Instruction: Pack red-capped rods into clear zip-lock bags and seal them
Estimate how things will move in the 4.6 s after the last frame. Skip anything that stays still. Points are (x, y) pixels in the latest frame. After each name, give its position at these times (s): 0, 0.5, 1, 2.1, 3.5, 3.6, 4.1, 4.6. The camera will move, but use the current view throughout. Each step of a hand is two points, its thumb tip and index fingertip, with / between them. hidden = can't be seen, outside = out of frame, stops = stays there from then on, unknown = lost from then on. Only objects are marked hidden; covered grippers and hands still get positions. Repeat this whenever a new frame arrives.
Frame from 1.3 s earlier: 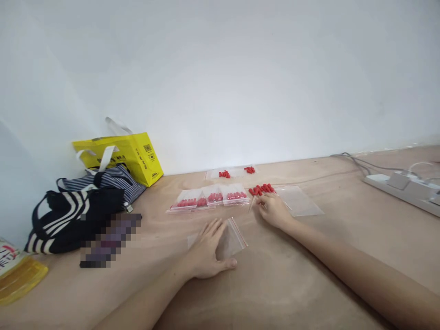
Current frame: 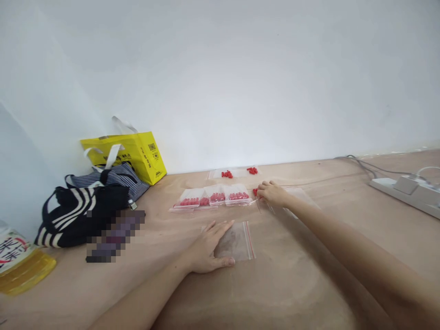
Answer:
clear zip-lock bag: (230, 242) (231, 241) (237, 240) (241, 236) (244, 232) stops
red-capped glass rod: (254, 201) (268, 223) hidden (243, 236) (243, 229) stops
red-capped glass rod: hidden hidden hidden hidden (278, 209) (277, 209) (259, 227) (245, 234)
left hand: (235, 264)/(235, 223) (236, 263)/(234, 222) (243, 262)/(242, 220) (236, 250)/(238, 222) (230, 246)/(236, 223) stops
right hand: (263, 199)/(262, 199) (276, 223)/(278, 227) unknown

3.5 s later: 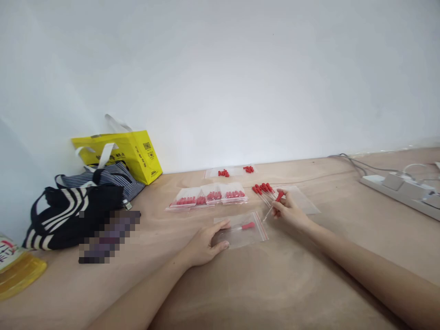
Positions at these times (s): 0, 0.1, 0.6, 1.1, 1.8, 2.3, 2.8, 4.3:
red-capped glass rod: (273, 206) (272, 206) (254, 224) (241, 231) (240, 230) (240, 230) (240, 230) hidden
red-capped glass rod: hidden hidden hidden hidden hidden (273, 209) (277, 204) (241, 233)
right hand: (271, 203)/(275, 192) (269, 203)/(274, 195) (258, 226)/(257, 226) (256, 224)/(256, 228) (260, 193)/(262, 191) (273, 203)/(274, 192) (281, 196)/(282, 194) (264, 196)/(261, 196)

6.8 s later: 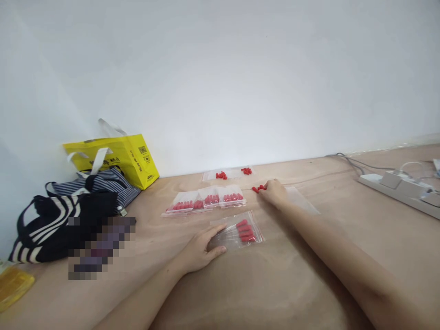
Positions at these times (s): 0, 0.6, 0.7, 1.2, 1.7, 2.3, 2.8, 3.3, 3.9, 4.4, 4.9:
clear zip-lock bag: (236, 231) (235, 231) (235, 231) (236, 231) (235, 231) (236, 231) (236, 231) (234, 235) (221, 233) (219, 226) (221, 226)
red-capped glass rod: (270, 193) (266, 203) (266, 204) (247, 218) (240, 222) (242, 218) (237, 224) (234, 224) hidden hidden hidden
left hand: (224, 248)/(227, 226) (224, 248)/(228, 226) (224, 248)/(227, 225) (225, 248)/(227, 224) (224, 249)/(229, 224) (225, 249)/(229, 225) (225, 249)/(228, 225) (221, 246)/(225, 223) (216, 260)/(219, 253) (204, 244)/(209, 243) (213, 238)/(216, 237)
right hand: (262, 189)/(265, 191) (268, 192)/(274, 187) (267, 197)/(273, 194) (252, 211)/(256, 212) (245, 221)/(242, 210) (252, 217)/(251, 211) (251, 220)/(250, 218) (247, 221)/(244, 220) (243, 238)/(239, 239) (238, 236)/(241, 239) (237, 232)/(239, 237)

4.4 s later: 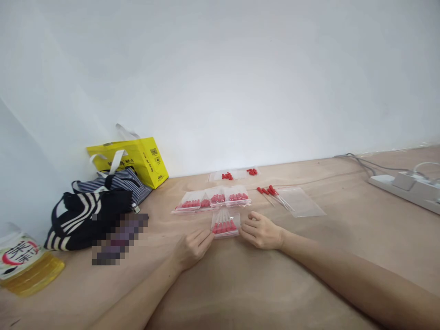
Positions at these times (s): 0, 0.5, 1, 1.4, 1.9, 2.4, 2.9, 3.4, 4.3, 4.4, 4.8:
clear zip-lock bag: (225, 223) (227, 222) (228, 220) (229, 220) (235, 224) (275, 210) (249, 193) stops
clear zip-lock bag: (302, 203) (302, 203) (302, 203) (302, 203) (302, 203) (302, 203) (302, 203) (298, 200) (225, 245) (226, 246) (225, 237)
left hand: (211, 239)/(215, 239) (219, 234)/(222, 234) (228, 233)/(231, 233) (228, 234)/(230, 235) (208, 234)/(214, 234) (230, 219)/(234, 206) (235, 209)/(237, 198) (232, 215)/(235, 205) (229, 228)/(227, 215) (231, 236)/(227, 217) (239, 253)/(237, 223)
right hand: (243, 233)/(246, 237) (242, 229)/(244, 234) (236, 231)/(237, 233) (239, 232)/(238, 235) (255, 230)/(251, 235) (296, 214)/(295, 216) (265, 199)/(263, 202) (296, 199)/(303, 195) (250, 231)/(250, 223) (251, 236)/(250, 231) (250, 250)/(245, 239)

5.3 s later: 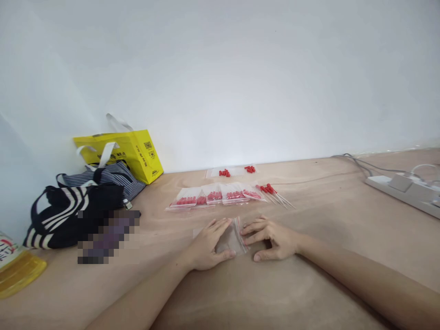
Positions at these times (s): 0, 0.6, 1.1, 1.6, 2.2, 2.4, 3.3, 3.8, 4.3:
clear zip-lock bag: (223, 239) (227, 237) (231, 237) stops
red-capped glass rod: hidden hidden hidden (276, 193) (262, 212) (255, 216) (234, 237) stops
left hand: (234, 254)/(232, 221) (233, 252)/(231, 218) (231, 247)/(234, 223) (234, 248)/(235, 222) (233, 247)/(233, 222) (233, 247)/(234, 222) (229, 252)/(235, 234) stops
right hand: (257, 263)/(242, 248) (253, 266)/(236, 250) (261, 210)/(259, 212) (266, 187)/(270, 193) (268, 198)/(272, 197) (261, 205)/(265, 206) (273, 192)/(275, 193) unknown

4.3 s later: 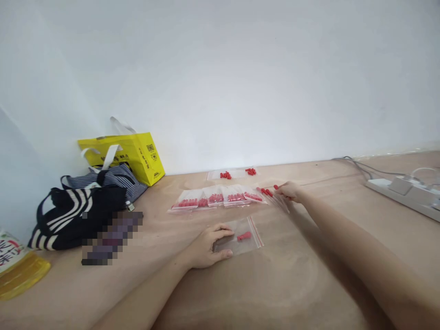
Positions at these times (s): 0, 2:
red-capped glass rod: (283, 195) (234, 233)
left hand: (232, 255)/(238, 235) (232, 255)/(234, 227)

